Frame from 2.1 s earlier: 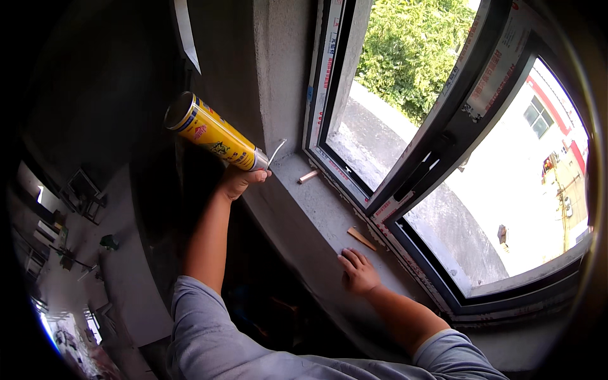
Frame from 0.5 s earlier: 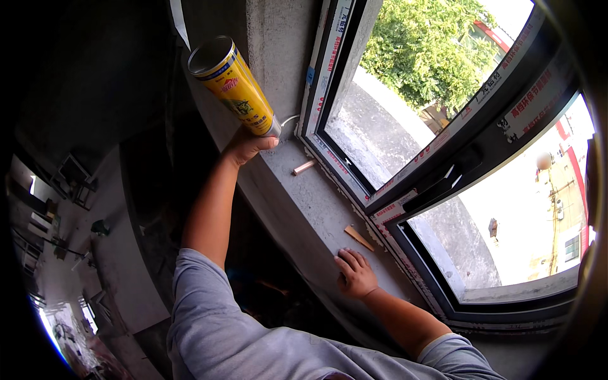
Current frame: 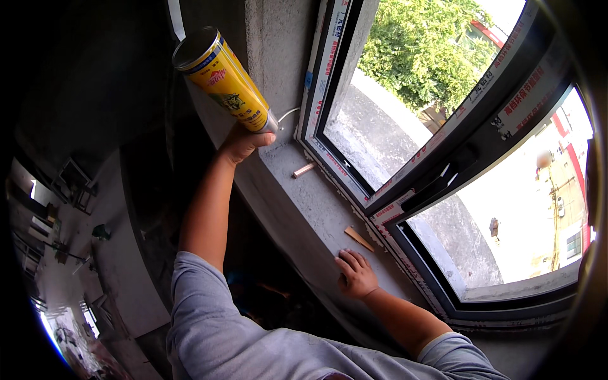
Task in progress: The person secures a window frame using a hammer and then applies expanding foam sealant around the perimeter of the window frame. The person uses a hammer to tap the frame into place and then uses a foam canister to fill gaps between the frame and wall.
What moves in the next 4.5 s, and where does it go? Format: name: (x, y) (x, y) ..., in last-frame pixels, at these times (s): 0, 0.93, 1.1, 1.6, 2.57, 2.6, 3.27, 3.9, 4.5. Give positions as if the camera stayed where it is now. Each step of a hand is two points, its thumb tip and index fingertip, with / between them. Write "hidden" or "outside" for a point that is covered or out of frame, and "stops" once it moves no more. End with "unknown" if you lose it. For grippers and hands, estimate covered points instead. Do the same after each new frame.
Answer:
yellow expanding foam canister with straw nozzle: (226, 83) (184, 49) (172, 48) (184, 29) outside outside outside outside hidden
left hand: (271, 138)/(269, 115) (261, 99)/(259, 74) (258, 91)/(257, 66) (261, 84)/(261, 66) (270, 41)/(268, 20) (270, 41)/(268, 19) (265, 21)/(261, 5) (282, 1)/outside outside

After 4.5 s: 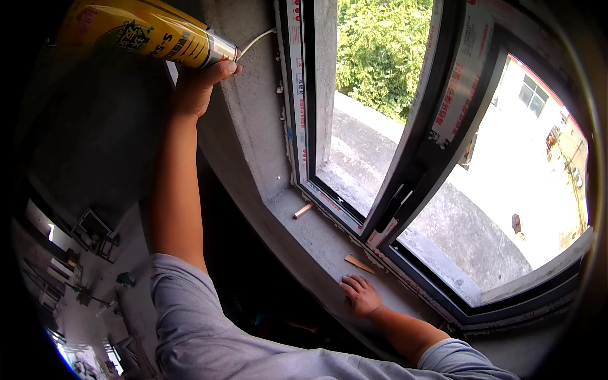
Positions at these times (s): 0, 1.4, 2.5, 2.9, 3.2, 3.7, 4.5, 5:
yellow expanding foam canister with straw nozzle: (144, 31) outside outside outside outside outside outside outside
left hand: (231, 64)/(224, 43) (237, 22)/(233, 17) outside outside outside outside outside outside

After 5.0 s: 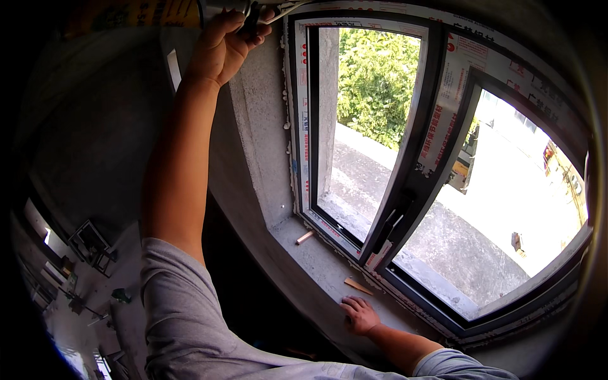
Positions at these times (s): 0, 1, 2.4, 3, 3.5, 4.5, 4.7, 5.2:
yellow expanding foam canister with straw nozzle: (143, 13) (139, 24) outside outside outside outside outside hidden
left hand: (236, 15)/(245, 11) (236, 29)/(254, 19) outside outside outside (431, 5)/outside (433, 0)/outside (521, 52)/(505, 11)

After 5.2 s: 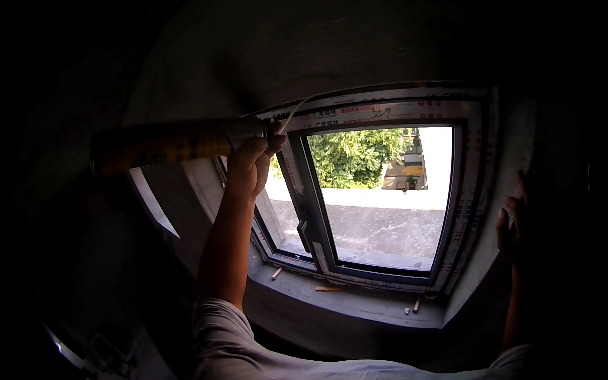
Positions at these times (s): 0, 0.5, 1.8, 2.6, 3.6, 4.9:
yellow expanding foam canister with straw nozzle: (174, 143) (185, 135) (207, 130) (209, 142) (235, 144) (522, 262)
left hand: (259, 140)/(262, 118) (280, 133)/(279, 117) (315, 128)/(310, 109) (327, 143)/(321, 114) (366, 126)/(357, 105) (447, 282)/(441, 239)
right hand: (507, 210)/(514, 201) (505, 211)/(512, 202) (505, 211)/(512, 203) (504, 213)/(511, 205) (505, 212)/(510, 205) (446, 289)/(456, 234)

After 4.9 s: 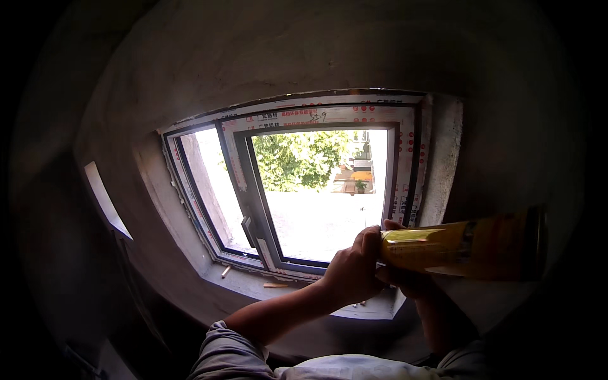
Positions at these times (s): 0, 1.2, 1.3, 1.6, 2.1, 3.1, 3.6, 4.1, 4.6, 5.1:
yellow expanding foam canister with straw nozzle: (461, 248) (511, 117) (511, 117) (512, 115) (532, 139) (518, 155) (467, 260) (387, 301) (342, 288) (264, 300)
left hand: (386, 268)/(376, 228) (274, 31)/(253, 4) (273, 31)/(252, 4) (273, 32)/(253, 5) (271, 32)/(253, 5) (273, 35)/(255, 9) (292, 64)/(278, 57) (351, 320)/(342, 294) (330, 306)/(311, 286) (314, 296)/(301, 279)
right hand: (383, 273)/(390, 224) (417, 131)/(417, 109) (415, 132)/(416, 110) (419, 133)/(421, 109) (437, 135)/(441, 112) (423, 145)/(429, 126) (386, 264)/(397, 210) (337, 312)/(343, 290) (317, 313)/(312, 287) (365, 280)/(365, 243)

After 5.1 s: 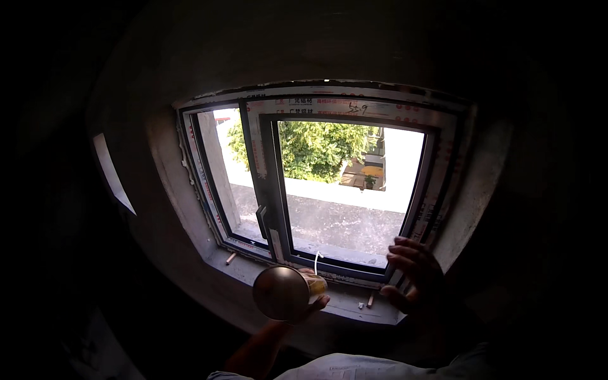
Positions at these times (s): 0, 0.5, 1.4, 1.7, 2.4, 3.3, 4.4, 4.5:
yellow expanding foam canister with straw nozzle: (288, 291) (184, 150) (191, 74) (192, 86) (206, 64) (256, 70) (246, 313) (248, 315)
left hand: (341, 294)/(331, 274) (283, 170)/(273, 140) (287, 107)/(285, 91) (291, 108)/(295, 87) (321, 111)/(315, 85) (373, 124)/(368, 96) (295, 332)/(288, 310) (290, 337)/(282, 319)
right hand: (403, 291)/(412, 253) (506, 200)/(531, 168) (510, 201)/(532, 169) unknown

